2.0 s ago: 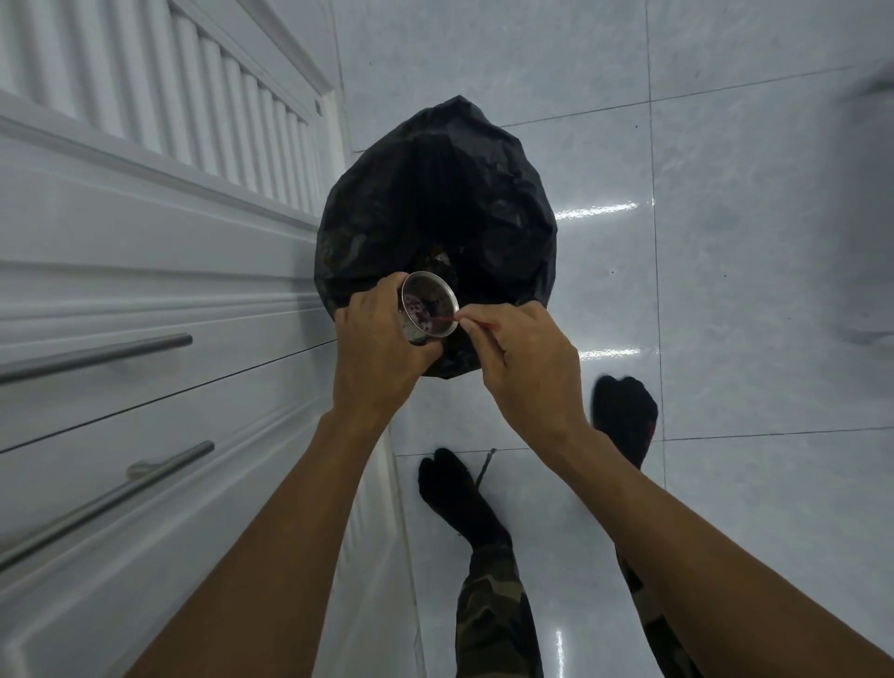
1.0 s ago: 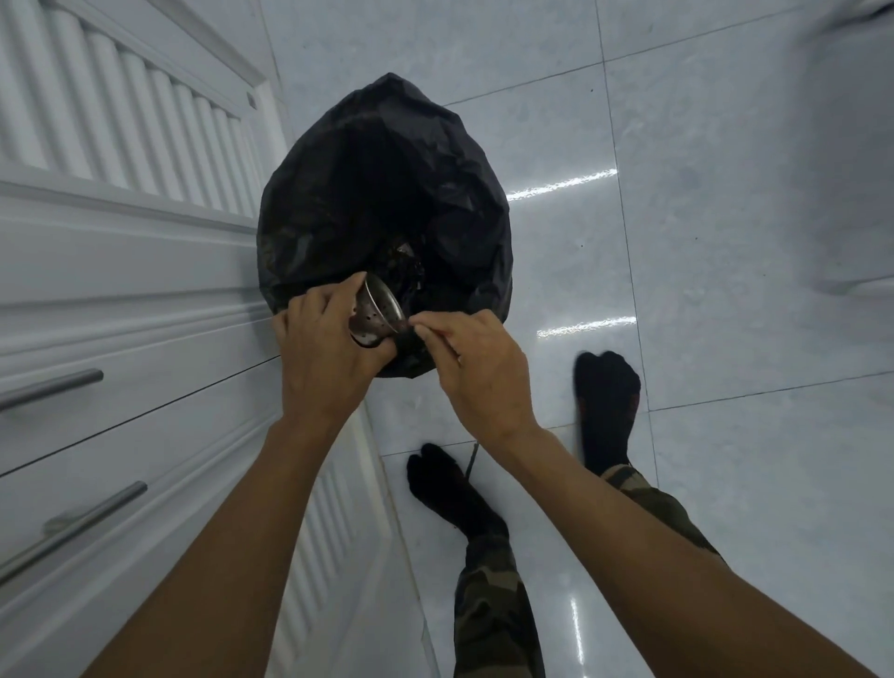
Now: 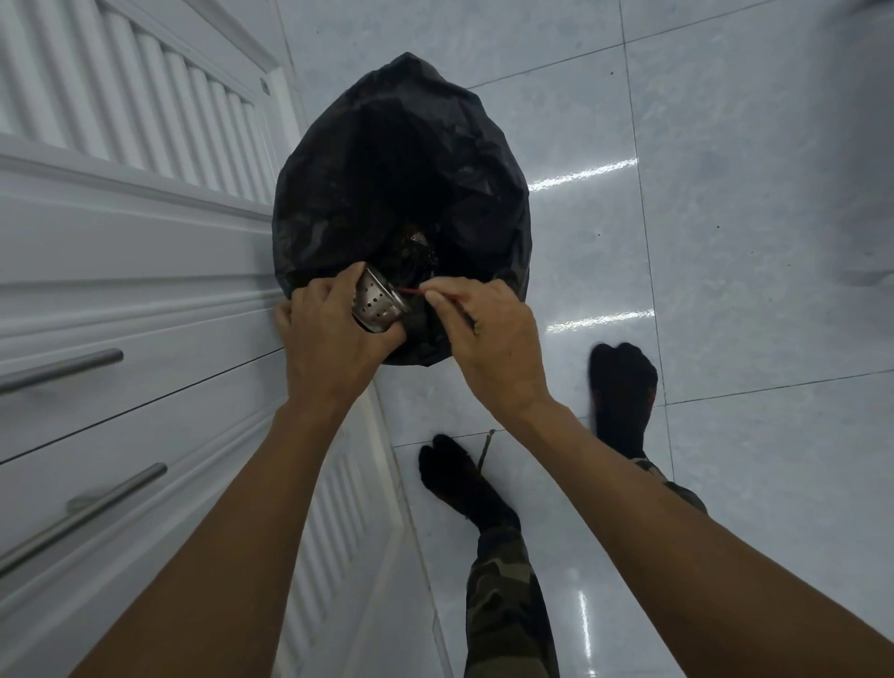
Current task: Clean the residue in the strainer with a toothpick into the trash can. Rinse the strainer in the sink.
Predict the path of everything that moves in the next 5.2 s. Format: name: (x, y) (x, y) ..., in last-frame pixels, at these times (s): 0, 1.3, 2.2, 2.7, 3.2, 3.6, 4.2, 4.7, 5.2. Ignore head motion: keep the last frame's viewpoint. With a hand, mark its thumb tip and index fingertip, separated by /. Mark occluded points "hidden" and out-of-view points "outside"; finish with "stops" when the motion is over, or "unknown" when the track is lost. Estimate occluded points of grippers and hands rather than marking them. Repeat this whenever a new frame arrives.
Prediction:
perforated steel sink strainer: (377, 299) (381, 301) (368, 269) hidden hidden hidden outside outside outside
red toothpick: (411, 291) (408, 290) (438, 237) hidden hidden hidden hidden hidden hidden
left hand: (400, 321)/(355, 266) (403, 327)/(359, 270) (410, 308)/(345, 236) unknown
right hand: (438, 298)/(433, 281) (432, 288)/(425, 276) (477, 240)/(473, 228) unknown

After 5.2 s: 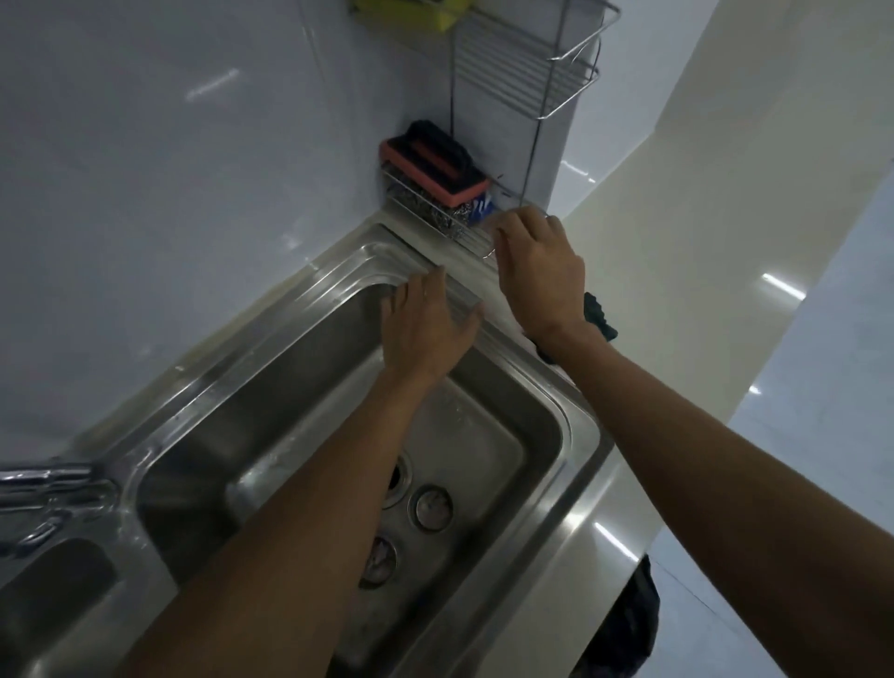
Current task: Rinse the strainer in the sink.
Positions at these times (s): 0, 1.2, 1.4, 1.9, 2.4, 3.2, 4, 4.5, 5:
perforated steel sink strainer: (377, 561) (377, 561) (369, 564) (280, 510) (240, 492) (268, 497) (296, 482) (263, 510) (277, 507)
chrome faucet lever: (28, 538) (28, 538) (28, 538) (28, 538) (3, 547) outside stops
left hand: (484, 302)/(437, 264) (311, 567)/(271, 521) (287, 604)/(255, 551) outside outside (247, 611)/(237, 563) (267, 595)/(263, 572) stops
right hand: (496, 231)/(498, 221) (350, 582)/(341, 522) (359, 588)/(349, 537) (264, 559)/(276, 482) (220, 542)/(249, 456) (245, 537)/(282, 457) (305, 461)/(289, 482) (250, 504)/(301, 477) (270, 526)/(306, 450)

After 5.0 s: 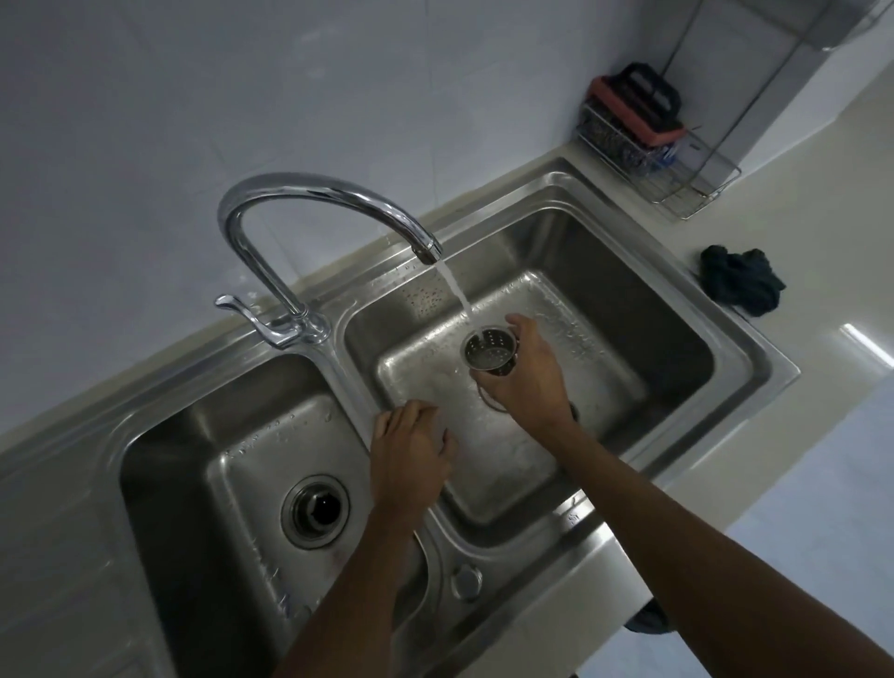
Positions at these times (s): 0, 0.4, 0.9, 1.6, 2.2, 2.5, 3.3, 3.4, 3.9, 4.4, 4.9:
perforated steel sink strainer: (557, 417) (557, 417) (557, 417) (557, 417) (550, 417) (546, 417) (485, 361) (483, 362) (485, 360) (477, 358) (481, 342)
perforated steel sink strainer: (490, 351) (480, 367) (501, 378) (484, 434) (482, 447) stops
right hand: (469, 372)/(507, 318) (463, 390)/(492, 329) (486, 405)/(511, 346) (482, 460)/(496, 407) (506, 433)/(520, 379) (541, 431)/(549, 389) (467, 382)/(502, 347) (463, 382)/(499, 347) (467, 379)/(502, 343) (468, 384)/(488, 327) (476, 372)/(488, 306)

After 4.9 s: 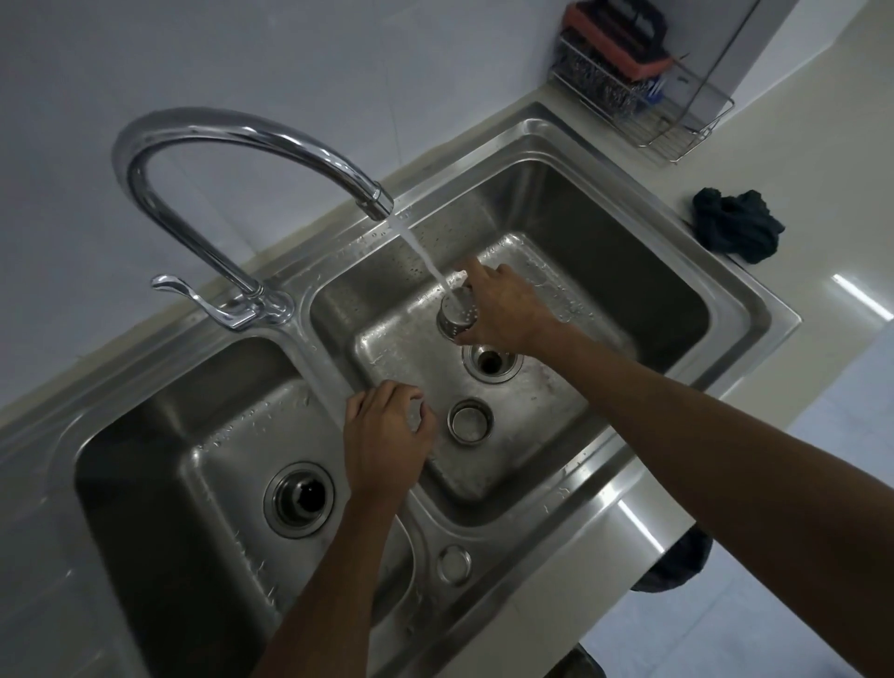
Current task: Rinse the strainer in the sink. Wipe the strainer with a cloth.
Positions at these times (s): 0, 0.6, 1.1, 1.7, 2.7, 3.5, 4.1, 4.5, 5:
perforated steel sink strainer: (458, 310) (458, 310) (479, 346) (513, 401) stops
chrome faucet lever: (197, 301) (197, 301) (197, 301) (197, 301) (197, 301) (233, 315) (211, 308) stops
left hand: (423, 405)/(421, 399) (422, 405)/(420, 399) (422, 406)/(421, 399) (420, 404)/(420, 398) (393, 377)/(376, 353) (249, 326)/(198, 296) (481, 376)/(418, 321) (707, 312)/(652, 245) (600, 338)/(552, 293)
right hand: (455, 343)/(463, 271) (453, 343)/(462, 268) (469, 376)/(485, 323) (515, 414)/(526, 365) (489, 412)/(489, 342) (488, 438)/(488, 365) (553, 389)/(565, 310) (731, 276)/(763, 225) (698, 242)/(701, 210)

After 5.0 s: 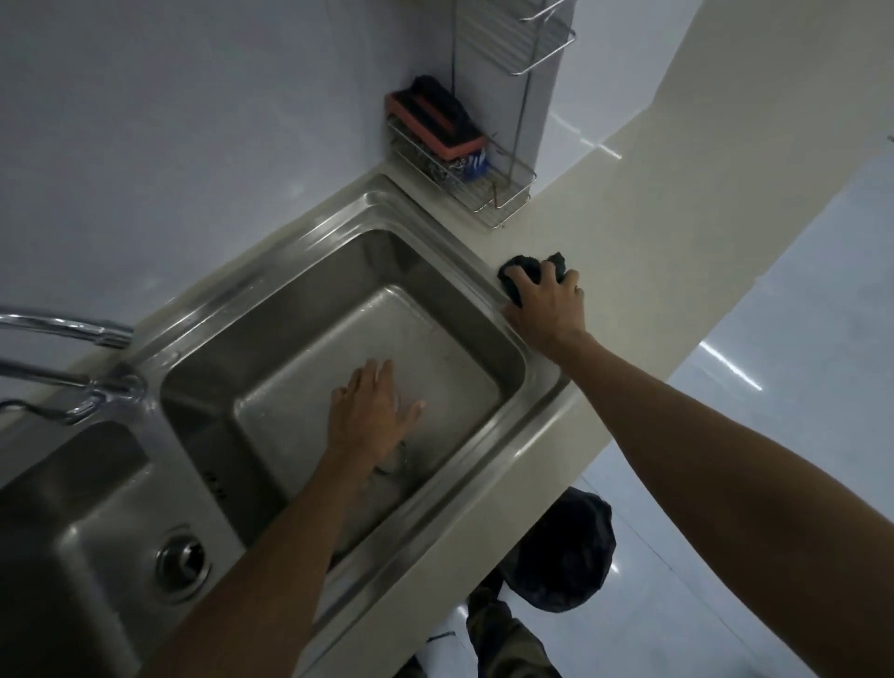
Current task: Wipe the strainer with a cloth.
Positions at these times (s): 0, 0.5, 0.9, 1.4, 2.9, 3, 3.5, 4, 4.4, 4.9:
perforated steel sink strainer: (343, 472) (343, 472) (343, 472) (344, 472) (250, 441) (264, 454) (250, 473) (257, 462) (333, 490) (328, 504)
dark green cloth: (531, 275) (360, 390) (365, 402) (349, 365) (272, 444) (299, 442) (276, 461) (301, 445) (379, 420) (403, 413)
left hand: (422, 399)/(385, 357) (336, 474)/(305, 436) (348, 479)/(317, 443) (347, 487)/(328, 445) (230, 423)/(283, 425) (263, 435)/(286, 446) (294, 499)/(275, 451) (299, 475)/(271, 436) (346, 502)/(328, 467) (395, 476)/(374, 430)
right hand: (508, 303)/(511, 274) (355, 394)/(356, 373) (358, 399)/(374, 387) (340, 365)/(355, 363) (274, 424)/(267, 400) (298, 407)/(293, 390) (279, 456)/(277, 447) (293, 409)/(298, 418) (381, 396)/(392, 390) (405, 393)/(411, 383)

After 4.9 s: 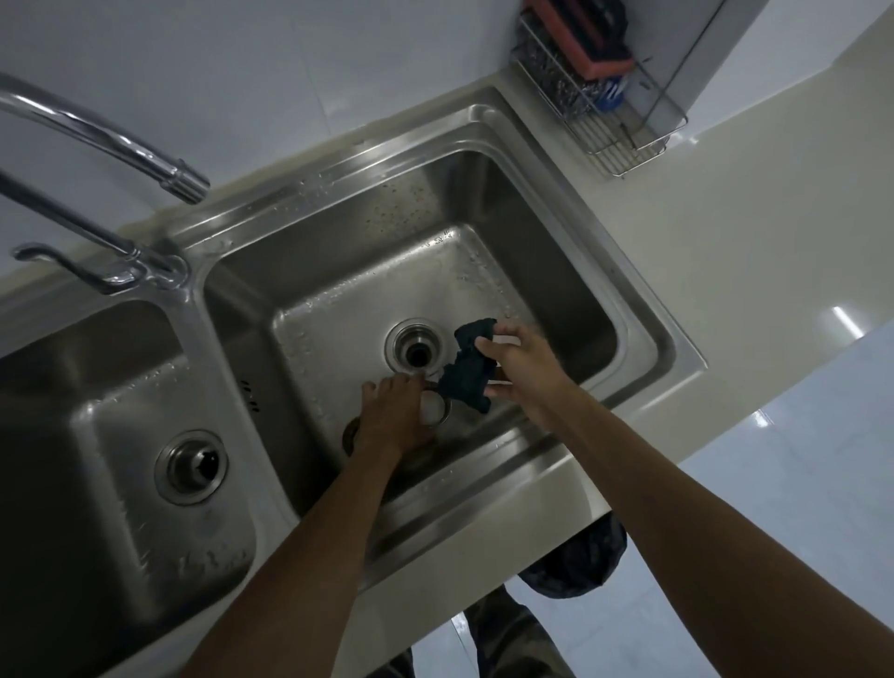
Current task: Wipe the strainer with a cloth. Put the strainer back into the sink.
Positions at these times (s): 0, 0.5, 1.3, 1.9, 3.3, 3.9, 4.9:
perforated steel sink strainer: (430, 405) (420, 357) (377, 328) (390, 297) (407, 351) (408, 356) (411, 349)
dark green cloth: (471, 365) (430, 356) (409, 346) (425, 324) (722, 258) (722, 258) hidden
left hand: (436, 430)/(421, 377) (449, 400)/(440, 351) (375, 291)/(391, 310) (394, 272)/(413, 297) (422, 381)/(356, 294) (365, 436)/(340, 368) (353, 428)/(330, 373)
right hand: (478, 344)/(485, 333) (440, 357)/(428, 345) (414, 326)/(419, 322) (433, 297)/(444, 285) (385, 378)/(423, 307) (394, 395)/(412, 326) (409, 375)/(418, 333)

